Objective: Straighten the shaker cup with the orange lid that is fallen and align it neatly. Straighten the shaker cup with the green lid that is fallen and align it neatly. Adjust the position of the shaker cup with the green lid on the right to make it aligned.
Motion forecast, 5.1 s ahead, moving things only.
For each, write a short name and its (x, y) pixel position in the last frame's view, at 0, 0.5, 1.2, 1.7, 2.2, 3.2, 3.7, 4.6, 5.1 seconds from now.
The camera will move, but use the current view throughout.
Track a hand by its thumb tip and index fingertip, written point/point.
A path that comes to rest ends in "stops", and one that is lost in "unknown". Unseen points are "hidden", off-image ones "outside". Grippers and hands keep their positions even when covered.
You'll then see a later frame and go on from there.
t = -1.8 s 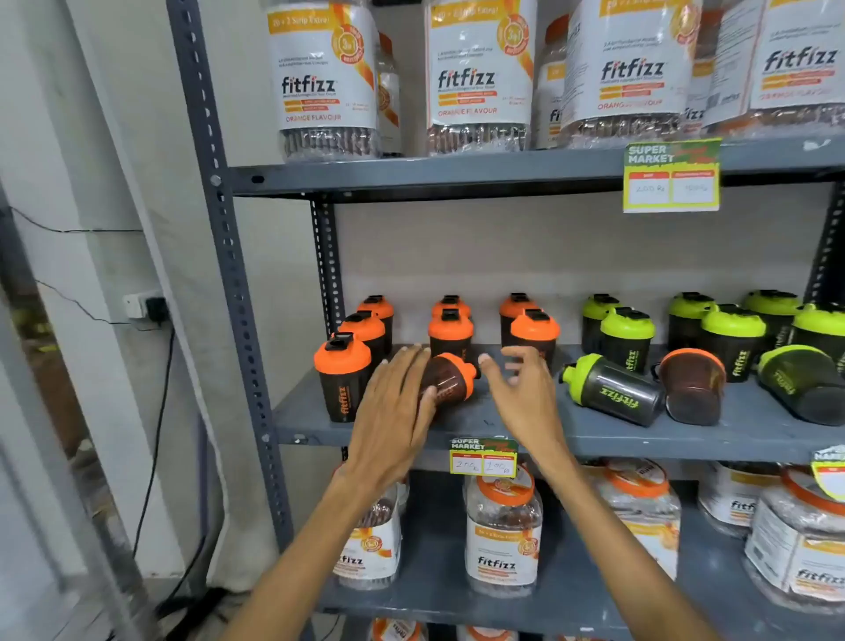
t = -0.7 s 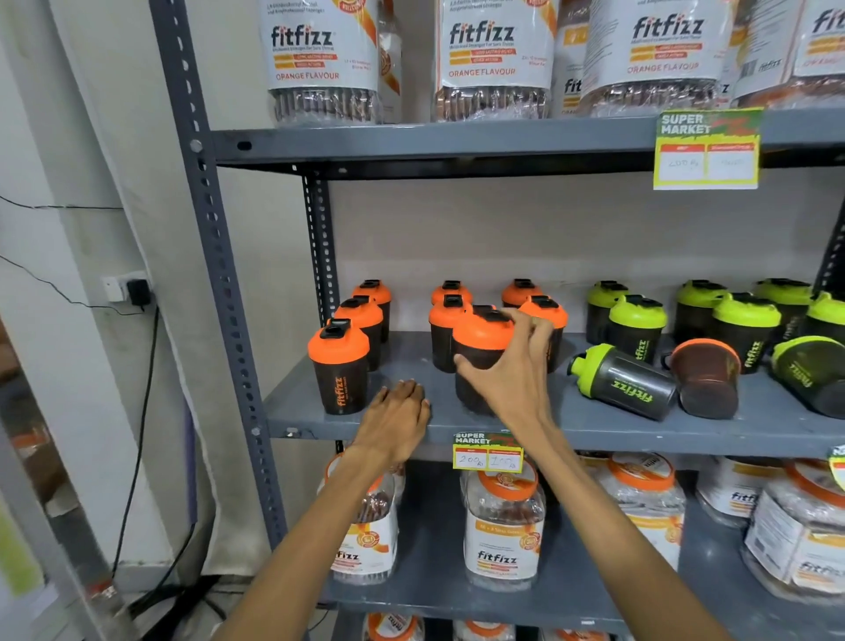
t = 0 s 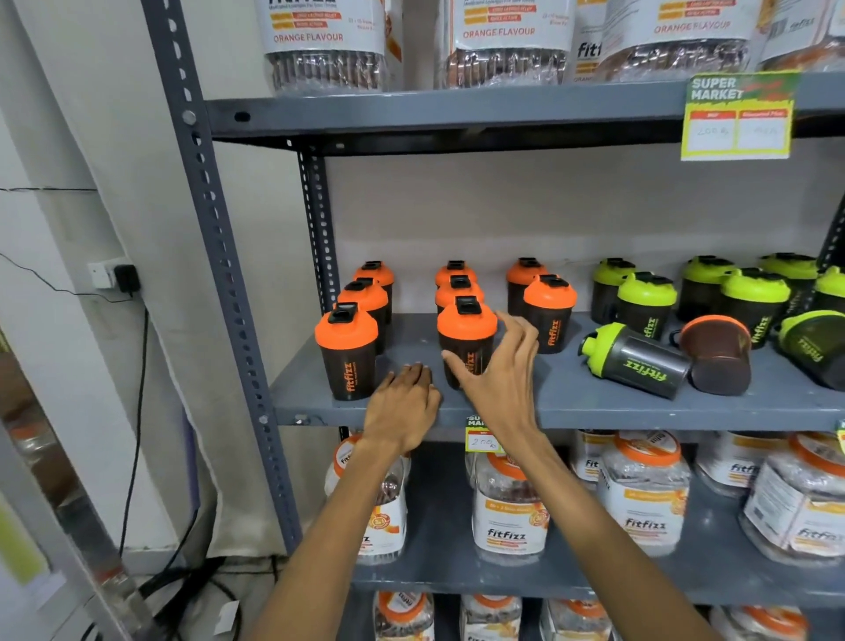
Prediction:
black shaker cup with green lid: (636, 361) (639, 362) (643, 344) (647, 337) stops
black shaker cup with orange lid: (717, 354) (717, 354) (717, 354) (717, 354) (706, 354) (584, 348) (566, 341) stops
left hand: (429, 390)/(423, 375) (436, 388)/(429, 376) (436, 390)/(427, 371) (436, 390)/(427, 373) (434, 390)/(426, 373) (434, 388)/(428, 371) (433, 387)/(429, 377) (806, 388)/(789, 373) (761, 368)/(742, 375)
right hand: (449, 354)/(501, 317) (602, 362)/(604, 312) (622, 343)/(647, 294) (636, 339)/(675, 306) (709, 322)/(779, 333) (557, 364)/(625, 329) (534, 370)/(605, 339) outside (801, 338)/outside

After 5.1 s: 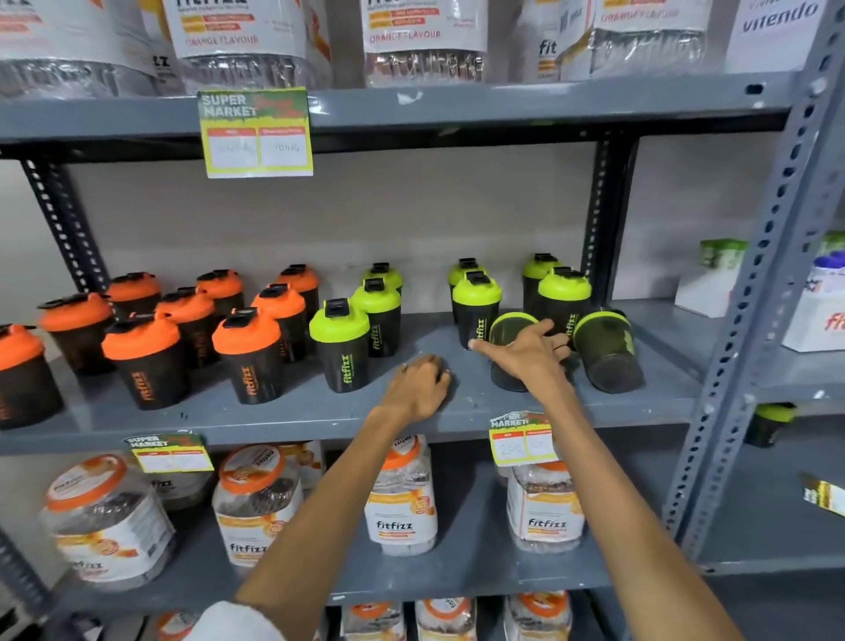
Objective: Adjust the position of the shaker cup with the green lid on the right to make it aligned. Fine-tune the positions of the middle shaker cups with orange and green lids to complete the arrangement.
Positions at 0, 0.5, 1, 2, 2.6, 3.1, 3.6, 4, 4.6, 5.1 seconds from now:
black shaker cup with green lid: (512, 349) (512, 354) (488, 339) (489, 342) (489, 342) (489, 342) (488, 337) (488, 339) (496, 341) (494, 343)
black shaker cup with green lid: (607, 350) (607, 350) (607, 350) (600, 349) (589, 331) (583, 336) (578, 333) (588, 333) stops
left hand: (443, 371)/(439, 378) (447, 375)/(442, 381) (446, 375)/(442, 378) (451, 376)/(441, 357) (448, 374)/(440, 358) (453, 362)/(429, 333) (527, 362)/(466, 343) (529, 362)/(482, 346) (536, 365)/(483, 344) (532, 366)/(473, 348)
right hand: (468, 342)/(548, 326) (506, 355)/(527, 339) (493, 364)/(500, 332) (586, 326)/(635, 331) (566, 345)/(623, 314) (568, 356)/(632, 327) (557, 359)/(619, 332) (574, 364)/(624, 331) stops

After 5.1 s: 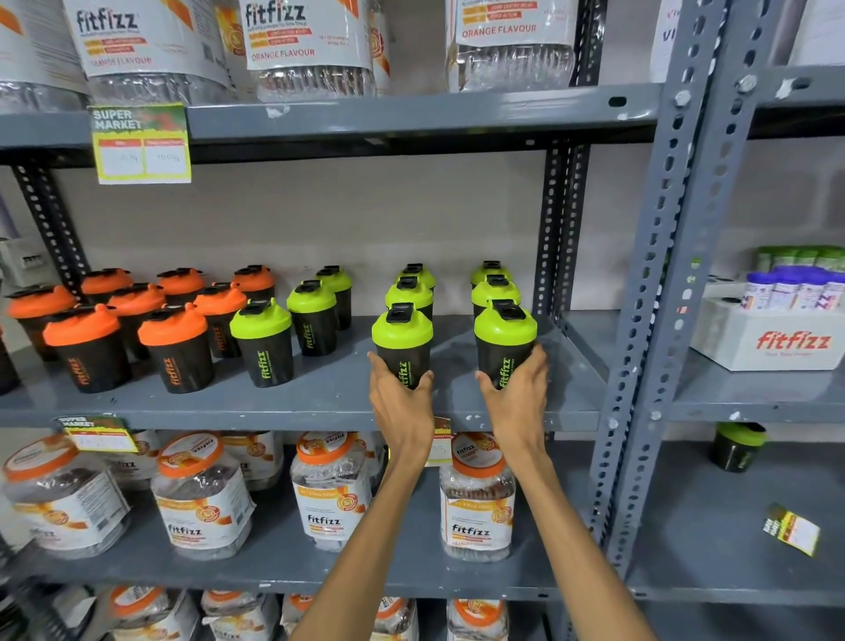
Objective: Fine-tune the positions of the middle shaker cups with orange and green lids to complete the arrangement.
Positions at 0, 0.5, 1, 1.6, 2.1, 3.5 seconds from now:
black shaker cup with green lid: (264, 344) (264, 344) (264, 344) (264, 337) (280, 336) (285, 350)
left hand: (430, 370)/(377, 351) (435, 373)/(367, 354) (242, 384)/(198, 361) (195, 365)/(131, 353) (195, 366)/(160, 349) (198, 379)/(167, 360)
right hand: (478, 373)/(533, 343) (476, 381)/(542, 349) (300, 393)/(316, 370) (229, 368)/(289, 342) (251, 367)/(295, 344) (253, 381)/(302, 355)

